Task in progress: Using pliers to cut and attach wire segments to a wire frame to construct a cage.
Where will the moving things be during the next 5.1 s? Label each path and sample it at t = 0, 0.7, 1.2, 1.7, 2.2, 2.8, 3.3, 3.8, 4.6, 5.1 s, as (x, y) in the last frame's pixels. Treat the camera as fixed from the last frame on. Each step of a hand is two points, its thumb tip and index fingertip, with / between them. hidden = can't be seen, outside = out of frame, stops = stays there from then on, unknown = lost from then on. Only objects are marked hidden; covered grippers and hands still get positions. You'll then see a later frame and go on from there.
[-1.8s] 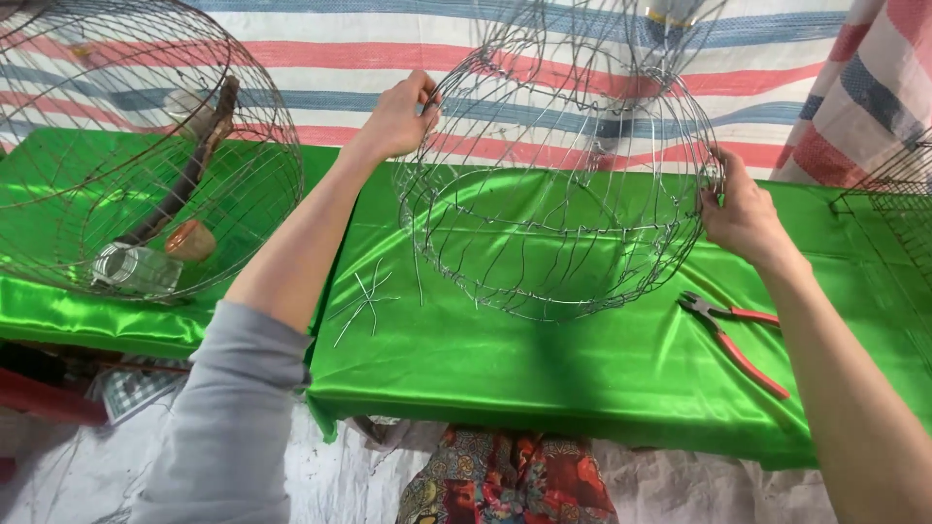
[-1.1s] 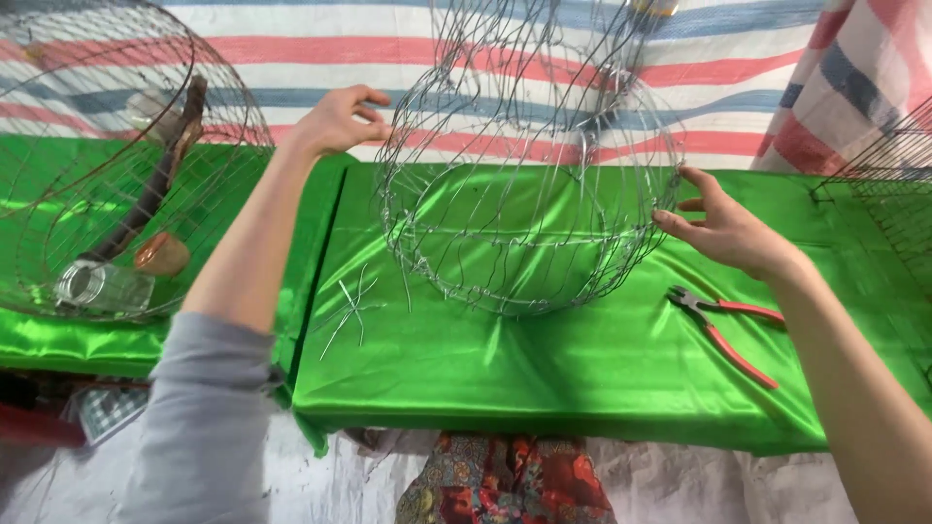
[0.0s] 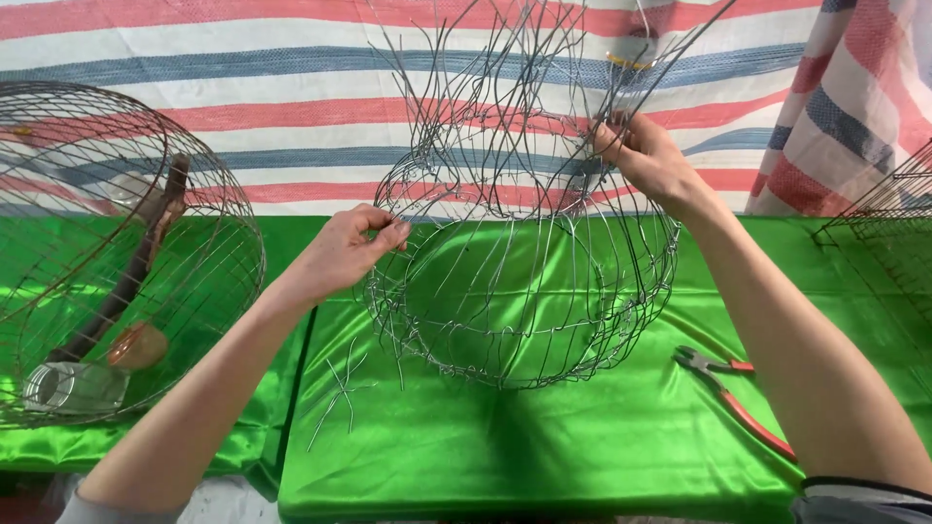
unfinished silver wire cage frame: (527, 240) (530, 267) (526, 288) (527, 290) (521, 297) (535, 292) (540, 243) (534, 260) (539, 271) (541, 265)
left hand: (404, 227)/(410, 238) (377, 167)/(382, 173) (409, 215)/(413, 184) (364, 261)/(344, 216) (441, 352)/(376, 262) (414, 323)/(381, 246) (393, 202)/(398, 135) (403, 220)/(393, 159) (397, 234)/(377, 176) (400, 287)/(385, 265)
right hand: (584, 120)/(590, 127) (659, 122)/(651, 132) (627, 273)/(647, 193) (621, 231)/(638, 183) (575, 208)/(669, 153) (601, 189)/(672, 114) (587, 126)/(709, 105) (536, 209)/(627, 178) (714, 256)/(705, 253) (690, 215)/(686, 217)

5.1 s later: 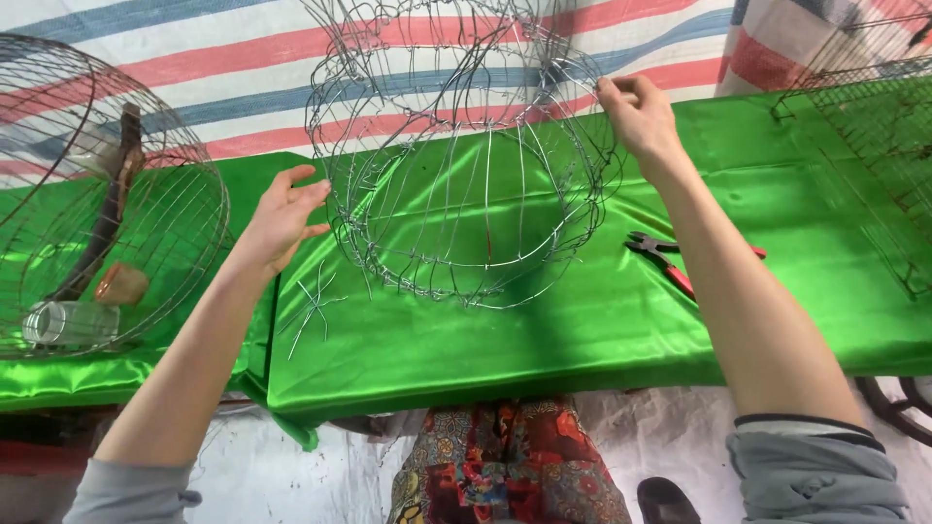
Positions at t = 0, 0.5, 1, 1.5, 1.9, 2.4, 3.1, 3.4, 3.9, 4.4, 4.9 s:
unfinished silver wire cage frame: (466, 153) (464, 153) (436, 138) (426, 156) (417, 161) (400, 151) (417, 147) (413, 145) (418, 137) (418, 136) (411, 133)
left hand: (326, 184)/(316, 170) (336, 164)/(312, 139) (281, 113)/(288, 81) (232, 146)/(233, 133) (388, 291)/(385, 269) (367, 268)/(358, 250) (411, 162)/(395, 130) (430, 129)/(419, 99) (396, 106)/(411, 130) (390, 103)/(407, 131) (389, 102)/(409, 129)
right hand: (601, 80)/(606, 88) (604, 73)/(589, 86) (577, 95)/(566, 91) (579, 162)/(587, 131) (470, 257)/(467, 230) (460, 248)/(450, 226) (457, 248)/(450, 221) (452, 245)/(455, 224) (423, 253)/(461, 224) (427, 245)/(467, 225) (427, 242)/(468, 221)

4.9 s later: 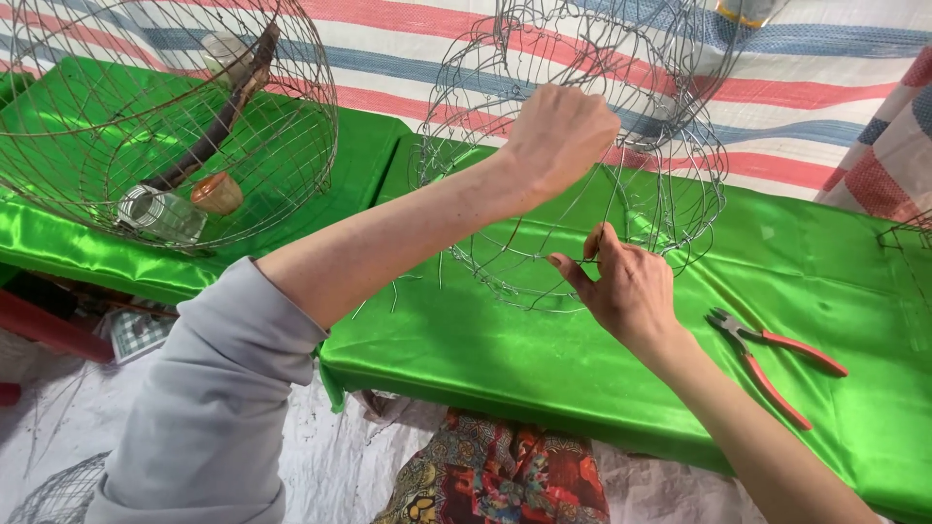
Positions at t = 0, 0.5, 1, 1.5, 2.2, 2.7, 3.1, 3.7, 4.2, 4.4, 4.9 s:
unfinished silver wire cage frame: (572, 151) (572, 146) (565, 141) (562, 139) stops
left hand: (568, 116)/(574, 147) (568, 166)/(575, 150) (491, 286)/(485, 278) (534, 287)/(535, 290) (528, 290)/(528, 299) (528, 290)/(539, 291) (527, 289)/(540, 286) (528, 293)/(543, 288) (526, 298)/(543, 290) (523, 294)/(544, 285) (522, 298)/(539, 297)
right hand: (553, 260)/(598, 253) (573, 276)/(597, 242) (570, 256)/(597, 230) (570, 242)/(589, 232) (559, 236)/(574, 230) (573, 233)/(563, 237) (567, 232)/(564, 230) (632, 223)/(595, 190) (582, 220)/(577, 229) (579, 210)/(583, 234) (560, 204)/(584, 240)

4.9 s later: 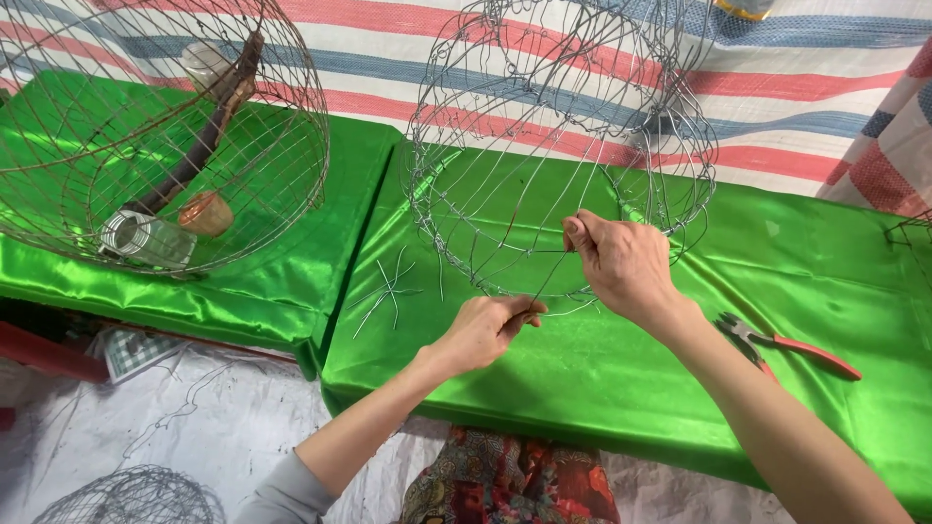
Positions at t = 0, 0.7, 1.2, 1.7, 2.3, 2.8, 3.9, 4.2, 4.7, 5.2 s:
unfinished silver wire cage frame: (561, 154) (561, 149) (558, 150) (566, 157) (572, 156) (566, 157) (564, 151) (549, 132) (536, 110) (535, 110)
left hand: (528, 315)/(546, 314) (531, 315)/(550, 311) (527, 317)/(541, 309) (608, 168)/(614, 141) (610, 129)/(616, 138) (608, 130)/(614, 133) (565, 192)/(557, 194) (432, 266)/(440, 253) (462, 232)/(472, 219) (463, 233)/(470, 222)
right hand: (566, 219)/(592, 255) (576, 239)/(581, 260) (570, 243)/(578, 264) (568, 257)/(578, 267) (565, 248)/(568, 265) (556, 255)/(562, 270) (547, 252)/(526, 243) (565, 206)/(540, 208) (569, 170)/(552, 180) (571, 178)/(552, 192)

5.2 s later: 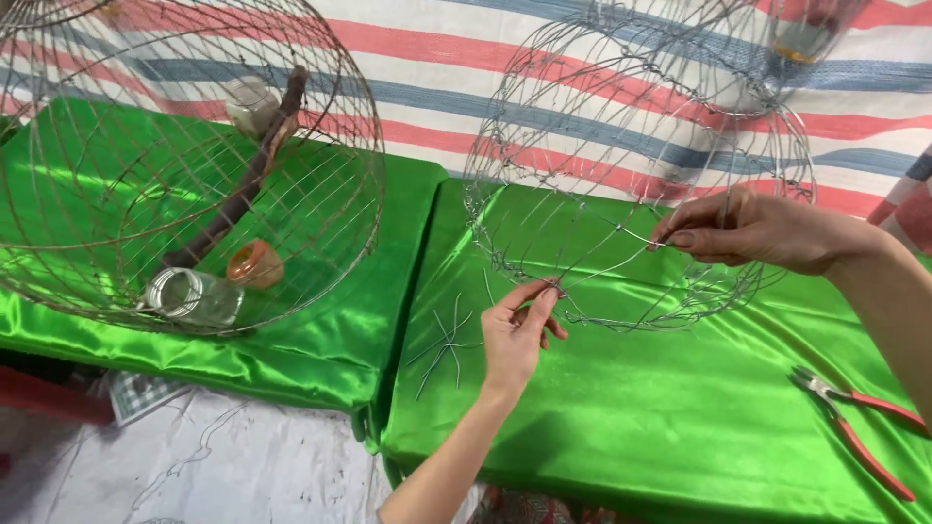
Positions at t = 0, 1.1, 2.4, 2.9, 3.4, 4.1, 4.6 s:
unfinished silver wire cage frame: (641, 169) (654, 200) (675, 180) (677, 181) (676, 187) stops
left hand: (554, 296)/(558, 283) (528, 306)/(539, 299) (635, 260)/(621, 257) (629, 258)/(611, 257) (615, 262)/(595, 241) (605, 272)/(584, 254) (614, 273)/(583, 249)
right hand: (681, 243)/(654, 254) (669, 278)/(646, 281) (645, 254)/(641, 238) (639, 258)/(636, 244) (641, 268)/(634, 255) (778, 326)/(765, 280) (854, 429)/(844, 387)

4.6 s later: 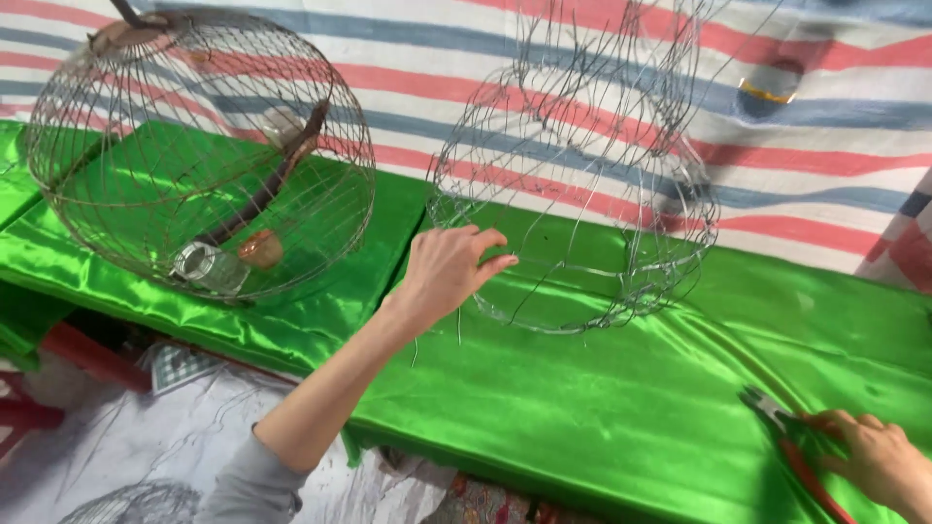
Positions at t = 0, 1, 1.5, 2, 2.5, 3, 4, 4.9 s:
unfinished silver wire cage frame: (574, 192) (562, 193) (559, 189) (546, 191) (540, 189) stops
red-handled pliers: (798, 440) (805, 441) (639, 375) (547, 238) (507, 220) (490, 218) (487, 205) (476, 214)
left hand: (515, 258)/(498, 241) (507, 263)/(496, 253) (498, 263)/(490, 241) (488, 267)/(485, 255) (484, 270)/(483, 246) (480, 269)/(466, 227) (473, 266)/(468, 244) (474, 265)/(469, 254)
right hand: (814, 461)/(808, 417) (825, 469)/(798, 440) (655, 418)/(605, 374) (585, 274)/(569, 254) (558, 253)/(524, 221) (548, 242)/(506, 209) (547, 217)/(503, 206) (533, 233)/(464, 216)

